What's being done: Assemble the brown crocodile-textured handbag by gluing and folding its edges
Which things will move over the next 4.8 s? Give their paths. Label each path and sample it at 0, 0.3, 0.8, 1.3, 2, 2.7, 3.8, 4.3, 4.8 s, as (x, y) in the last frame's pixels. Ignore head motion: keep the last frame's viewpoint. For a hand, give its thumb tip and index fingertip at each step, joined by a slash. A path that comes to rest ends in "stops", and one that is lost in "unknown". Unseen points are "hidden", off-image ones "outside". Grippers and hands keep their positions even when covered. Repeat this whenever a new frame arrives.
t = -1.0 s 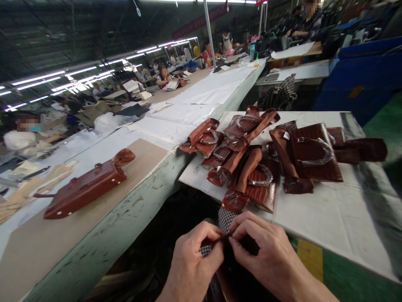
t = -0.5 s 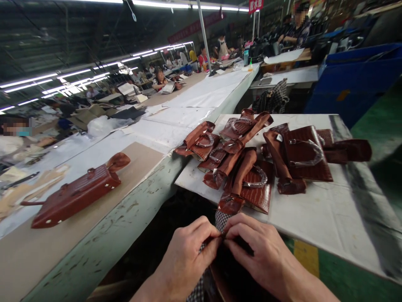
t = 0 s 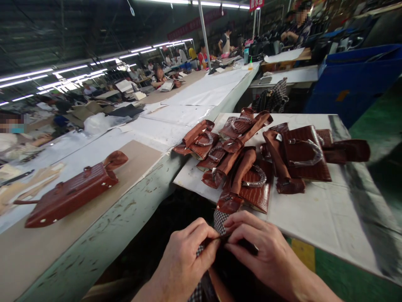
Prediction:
brown crocodile-textured handbag: (226, 273) (228, 272) (231, 271) (236, 266) (238, 265) (238, 272) (270, 286) (270, 292) hidden
left hand: (217, 239)/(221, 249) (218, 240)/(222, 248) (223, 238)/(224, 248) (220, 234)/(232, 232) (225, 228)/(227, 244) (231, 243)/(228, 245) (187, 223)/(193, 220) (204, 287)/(221, 265) unknown
right hand: (232, 243)/(235, 249) (232, 239)/(239, 248) (235, 240)/(240, 246) (236, 237)/(238, 222) (233, 240)/(227, 235) (233, 241)/(231, 243) (302, 240)/(292, 248) unknown

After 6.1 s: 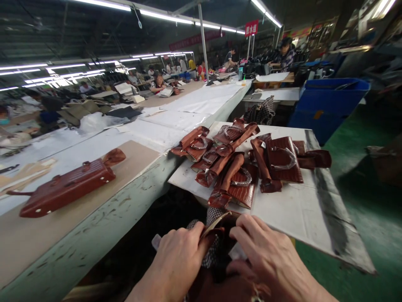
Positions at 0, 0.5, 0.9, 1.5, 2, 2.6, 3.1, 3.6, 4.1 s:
brown crocodile-textured handbag: (226, 264) (224, 267) (224, 267) (220, 260) (214, 257) (216, 259) (220, 257) (209, 272) (214, 263)
left hand: (208, 233)/(207, 247) (206, 233)/(207, 245) (209, 242)/(209, 248) (207, 247)/(206, 246) (202, 248)/(203, 237) (197, 240)/(199, 250) (205, 232)/(208, 242) (188, 265)/(191, 259) (187, 257)/(186, 269)
right hand: (230, 262)/(231, 241) (240, 242)/(240, 248) (237, 236)/(239, 249) (228, 220)/(232, 226) (228, 216)/(232, 224) stops

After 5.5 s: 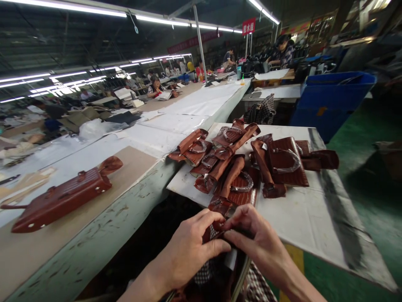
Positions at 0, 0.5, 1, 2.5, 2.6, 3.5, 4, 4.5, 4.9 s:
brown crocodile-textured handbag: (220, 270) (219, 266) (237, 269) (268, 281) (264, 278) (260, 279) (248, 275) (241, 274) (242, 278)
left hand: (225, 244)/(228, 229) (207, 214)/(213, 226) (199, 233)/(204, 239) (251, 236)/(252, 245) (251, 234)/(252, 244) (244, 234)/(243, 244) (238, 242)/(242, 233) (228, 235)/(232, 247) (239, 227)/(240, 236)
right hand: (230, 229)/(237, 226) outside (260, 226)/(257, 259) outside (286, 285)/(297, 278) (269, 253)/(254, 250) (250, 246)/(245, 241) (250, 244)/(241, 244) (250, 244)/(241, 246)

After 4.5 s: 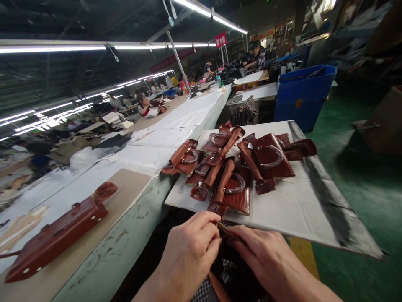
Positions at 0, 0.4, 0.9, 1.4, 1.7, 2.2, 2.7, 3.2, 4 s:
brown crocodile-textured handbag: (229, 270) (231, 273) (231, 263) (228, 269) (230, 272) (230, 273) (234, 274) (241, 266) (238, 258)
left hand: (216, 236)/(219, 246) (223, 227)/(226, 235) (229, 241)/(224, 218) (218, 252)/(217, 234) (222, 256)/(222, 235) (220, 249)/(214, 242) (220, 250)/(230, 251) (223, 234)/(229, 242) (223, 227)/(225, 236)
right hand: (237, 240)/(230, 243) (237, 241)/(230, 245) (239, 240)/(234, 244) (233, 237)/(222, 235) (229, 234)/(226, 238) (230, 247)/(241, 252) (232, 244)/(238, 251) (237, 237)/(238, 239) (239, 225)/(240, 229)

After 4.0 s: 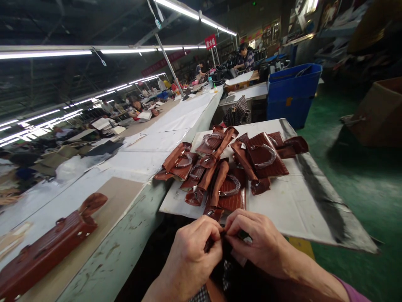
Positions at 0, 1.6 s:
brown crocodile-textured handbag: (231, 273) (225, 278)
left hand: (215, 238)/(216, 249) (212, 246)/(213, 255)
right hand: (232, 234)/(233, 240) (222, 240)/(214, 246)

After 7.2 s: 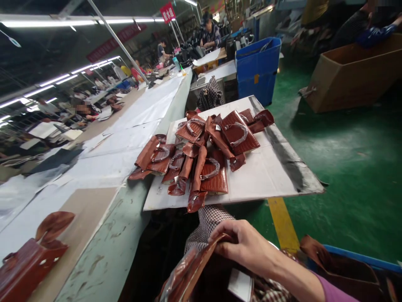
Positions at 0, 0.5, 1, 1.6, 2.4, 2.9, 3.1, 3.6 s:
brown crocodile-textured handbag: (204, 273) (208, 265) (194, 273) (172, 286) (195, 244) (194, 239) (193, 243) (197, 256)
right hand: (219, 250)/(212, 244) (226, 233)/(222, 228) (242, 210)/(241, 208) outside (193, 222)/(182, 223) (189, 215)/(181, 221) (190, 218)/(180, 221) (191, 221)/(186, 224)

